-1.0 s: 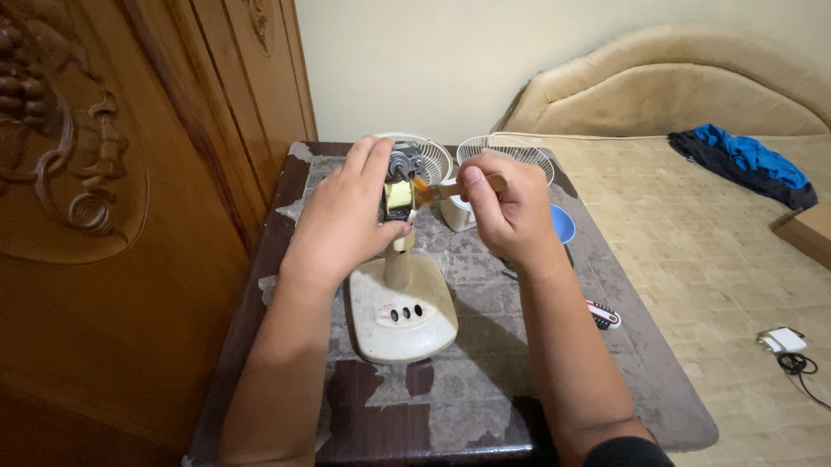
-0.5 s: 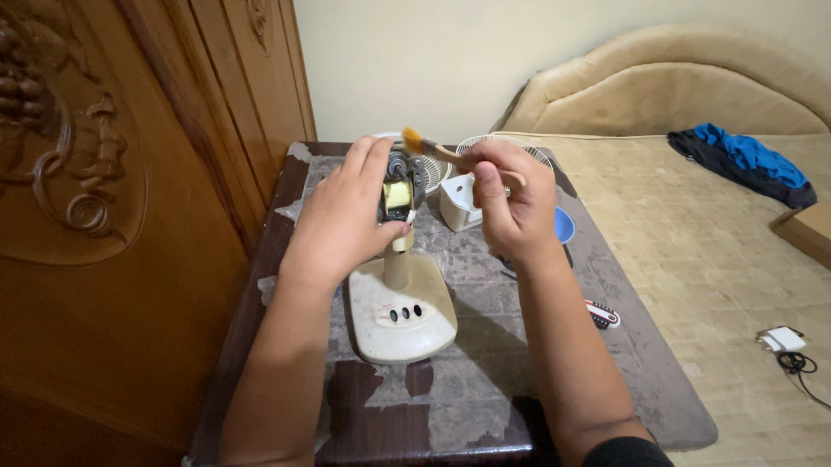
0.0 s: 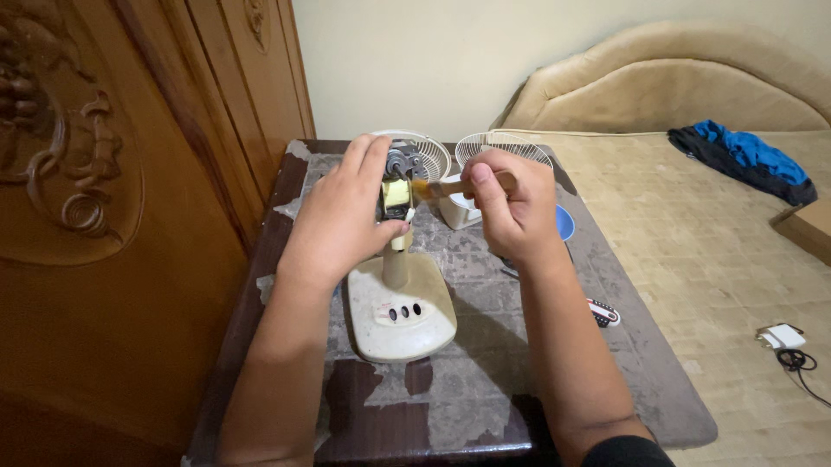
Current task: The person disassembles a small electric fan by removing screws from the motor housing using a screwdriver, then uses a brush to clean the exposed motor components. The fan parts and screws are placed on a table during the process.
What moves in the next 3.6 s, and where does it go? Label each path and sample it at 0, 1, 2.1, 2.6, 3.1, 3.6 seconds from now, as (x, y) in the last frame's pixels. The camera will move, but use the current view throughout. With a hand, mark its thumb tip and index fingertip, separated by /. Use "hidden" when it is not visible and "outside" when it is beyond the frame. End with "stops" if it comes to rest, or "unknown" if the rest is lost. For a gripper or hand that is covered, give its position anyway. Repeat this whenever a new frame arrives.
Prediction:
small wooden-handled paintbrush: (461, 187) (453, 171) (456, 196) (461, 191) (455, 200) (451, 196)
right hand: (477, 164)/(465, 173) (468, 167)/(459, 167) (461, 183)/(460, 190) (470, 173)/(465, 183) (464, 182)/(460, 189) (457, 179)/(454, 184)

